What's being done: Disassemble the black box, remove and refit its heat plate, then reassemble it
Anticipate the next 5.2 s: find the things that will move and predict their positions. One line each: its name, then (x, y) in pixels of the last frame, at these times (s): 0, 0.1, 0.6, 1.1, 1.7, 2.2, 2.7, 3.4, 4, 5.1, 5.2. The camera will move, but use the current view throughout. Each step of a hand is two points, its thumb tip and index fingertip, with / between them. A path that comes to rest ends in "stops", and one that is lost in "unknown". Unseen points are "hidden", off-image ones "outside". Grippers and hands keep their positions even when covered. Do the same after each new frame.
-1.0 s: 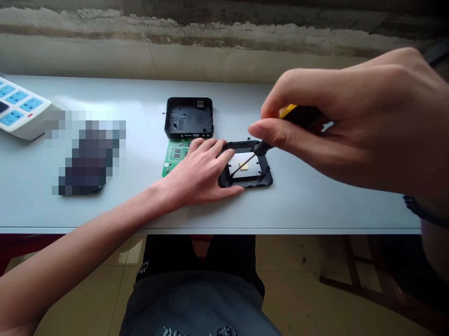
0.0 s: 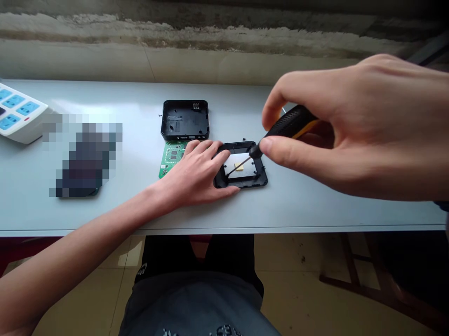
black and yellow screwdriver: (277, 133) (276, 131) (276, 134) (268, 134) (277, 133) (268, 127) (270, 133) (318, 80) (308, 82) (314, 84) (312, 85)
left hand: (236, 186)/(229, 161) (236, 187)/(229, 161) (236, 187)/(228, 162) (236, 186)/(229, 161) (236, 186)/(228, 163) (236, 186)/(227, 162) (236, 186)/(228, 162) (236, 154)/(230, 137) (246, 136)/(244, 142) (236, 131)/(239, 140) (235, 131)/(237, 140)
right hand: (259, 139)/(278, 131) (266, 139)/(275, 124) (270, 145)/(279, 138) (238, 133)/(299, 142) (259, 139)/(285, 136) (264, 142)/(267, 131) (236, 140)/(293, 142) (320, 66)/(328, 78) (320, 68)/(336, 81) (323, 66)/(340, 87) (322, 67)/(339, 88)

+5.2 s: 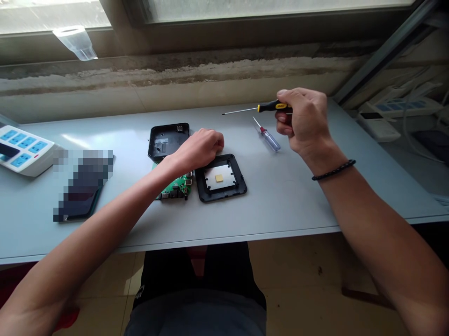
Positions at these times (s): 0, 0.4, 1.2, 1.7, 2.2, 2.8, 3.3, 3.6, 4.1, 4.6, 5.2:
black and yellow screwdriver: (267, 106) (268, 106) (265, 110) (256, 121) (254, 125) (251, 124) (250, 127) (245, 128) (260, 132) (275, 134) (275, 138)
small black screw: hidden hidden (205, 139) (208, 137) (205, 140) (205, 138) (205, 140) (202, 142) (223, 160) (231, 170) (230, 174)
left hand: (215, 147)/(219, 155) (215, 147)/(218, 153) (209, 136)/(205, 144) (206, 134)/(207, 141) (204, 133)/(205, 137) (205, 135)/(207, 140) (206, 138)/(205, 142) (205, 140)/(202, 135) (223, 166)/(224, 163) (227, 153)/(231, 162) (221, 169)/(225, 169)
right hand: (270, 93)/(289, 107) (273, 91)/(290, 106) (276, 99)/(279, 109) (262, 108)/(269, 117) (259, 111)/(268, 122) (259, 114)/(266, 123) (260, 117)/(264, 124) (251, 125)/(259, 123) (262, 125)/(265, 126) (280, 122)/(279, 129) (274, 120)/(278, 132)

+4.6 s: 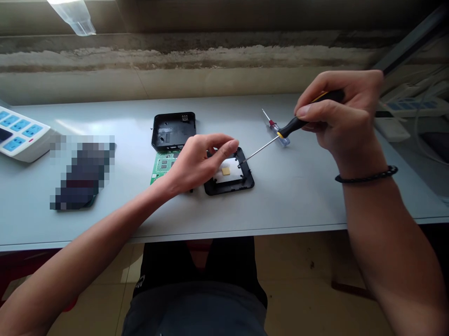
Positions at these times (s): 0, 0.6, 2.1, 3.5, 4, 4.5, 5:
black and yellow screwdriver: (293, 125) (292, 129) (287, 130) (274, 131) (272, 131) (263, 129) (265, 129)
left hand: (239, 143)/(240, 155) (229, 162)/(232, 162) (227, 163)/(229, 170) (223, 184)/(223, 177) stops
right hand: (299, 112)/(297, 119) (294, 109)/(296, 123) (283, 126)/(283, 125) (256, 129)/(281, 136) (249, 133)/(277, 137) (240, 132)/(262, 132) (248, 131)/(256, 133)

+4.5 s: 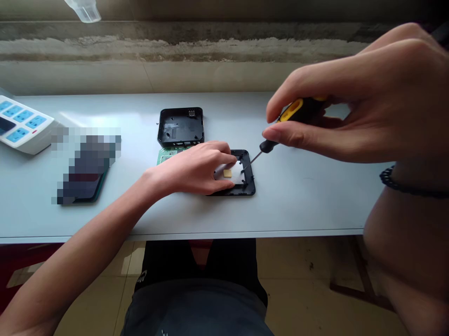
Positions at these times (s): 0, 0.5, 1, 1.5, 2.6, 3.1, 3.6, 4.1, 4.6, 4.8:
black and yellow screwdriver: (285, 126) (285, 126) (287, 126) (281, 124) (278, 124) (276, 129) (276, 130) (278, 126) (283, 132) (281, 125)
left hand: (232, 181)/(230, 175) (232, 182)/(230, 175) (232, 181)/(229, 175) (234, 180)/(229, 174) (235, 195)/(231, 170) stops
right hand: (261, 128)/(281, 130) (266, 128)/(273, 130) (263, 119)/(272, 124) (264, 124)/(271, 124) (267, 120)/(261, 125) (257, 127)/(264, 129) (249, 131)/(266, 131) (262, 123)/(265, 123) (260, 125)/(287, 128) (271, 123)/(279, 117)

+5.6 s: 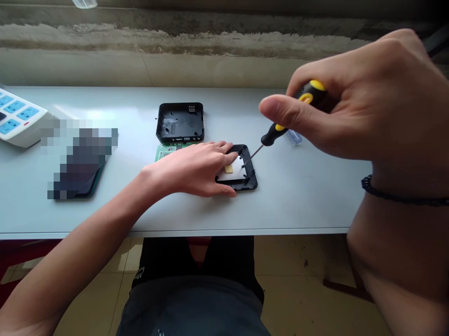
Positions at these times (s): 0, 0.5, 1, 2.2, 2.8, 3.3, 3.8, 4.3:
black and yellow screwdriver: (284, 119) (285, 119) (286, 121) (296, 106) (299, 90) (288, 90) (272, 99) (275, 100)
left hand: (232, 192)/(230, 168) (233, 192)/(230, 168) (233, 193)/(227, 171) (235, 194)/(229, 171) (225, 177)/(227, 159) (218, 131)/(219, 144) (207, 113)/(213, 123) (203, 108)/(208, 118)
right hand: (263, 105)/(305, 125) (277, 117)/(278, 115) (258, 114)/(296, 118) (287, 79)/(306, 98) (306, 64)/(327, 78) (299, 77)/(306, 81) (278, 89)/(282, 95) (277, 100)/(277, 103)

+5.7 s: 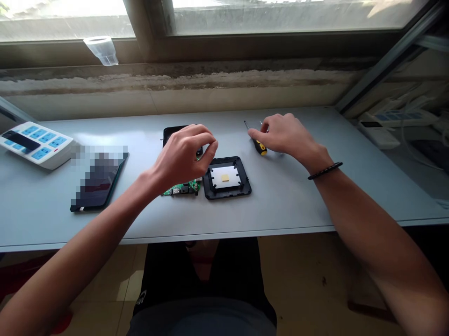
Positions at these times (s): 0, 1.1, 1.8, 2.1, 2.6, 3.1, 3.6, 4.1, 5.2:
green circuit board: (183, 185) (183, 185) (183, 185) (183, 185) (183, 185) (174, 181) (172, 181) (169, 180) (169, 183)
left hand: (216, 143)/(214, 152) (200, 194)/(198, 187) (201, 197)/(199, 191) (198, 201)/(193, 186) (179, 208)/(178, 169) (178, 201)/(171, 171) (175, 199)/(166, 172) (178, 198)/(163, 178) (178, 201)/(158, 182)
right hand: (251, 135)/(264, 139) (248, 128)/(259, 138) (249, 124)/(260, 136) (249, 122)/(262, 136) (249, 123)/(261, 135) (247, 125)/(259, 134) (231, 147)/(233, 153) (202, 177)/(206, 178) (210, 180)/(216, 178)

